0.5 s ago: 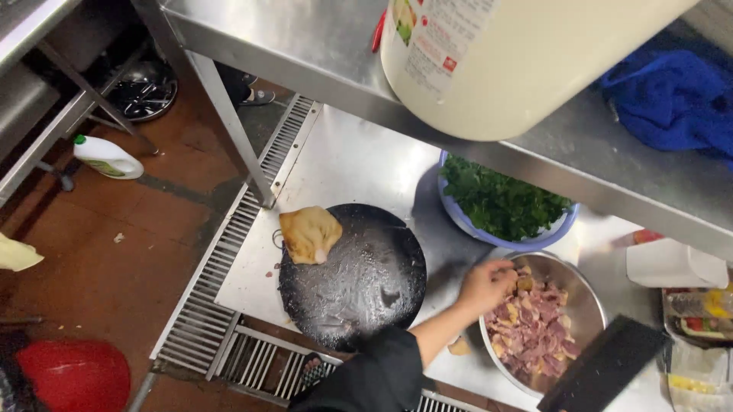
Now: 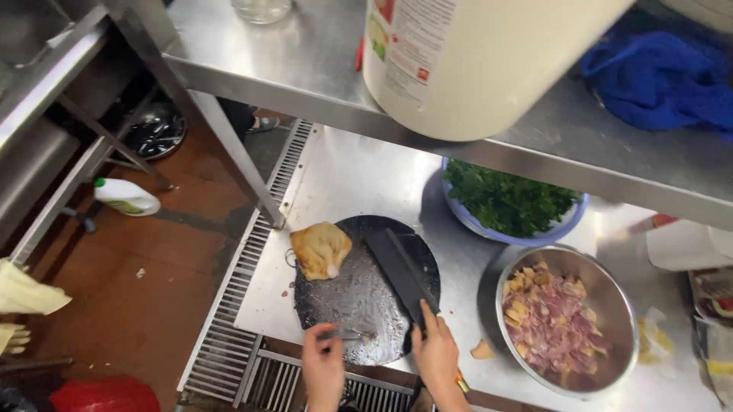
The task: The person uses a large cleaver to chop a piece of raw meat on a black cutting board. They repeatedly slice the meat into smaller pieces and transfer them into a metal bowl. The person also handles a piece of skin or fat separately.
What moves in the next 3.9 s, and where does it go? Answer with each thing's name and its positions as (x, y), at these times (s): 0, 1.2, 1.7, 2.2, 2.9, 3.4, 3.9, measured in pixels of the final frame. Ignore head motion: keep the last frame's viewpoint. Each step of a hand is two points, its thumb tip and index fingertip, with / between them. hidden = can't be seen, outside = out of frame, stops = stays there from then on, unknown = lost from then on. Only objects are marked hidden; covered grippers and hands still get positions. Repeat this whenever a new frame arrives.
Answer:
large dark cleaver: (402, 275) (393, 269) (393, 269) (393, 269) (382, 265) (399, 270) (411, 273)
piece of meat with yellow skin: (321, 250) (321, 250) (321, 250) (321, 250) (321, 250) (306, 248) (346, 313)
right hand: (415, 328)/(425, 301) (550, 198)/(486, 191) (364, 207)/(316, 231) (253, 236)/(215, 260) (363, 296)/(364, 299) unknown

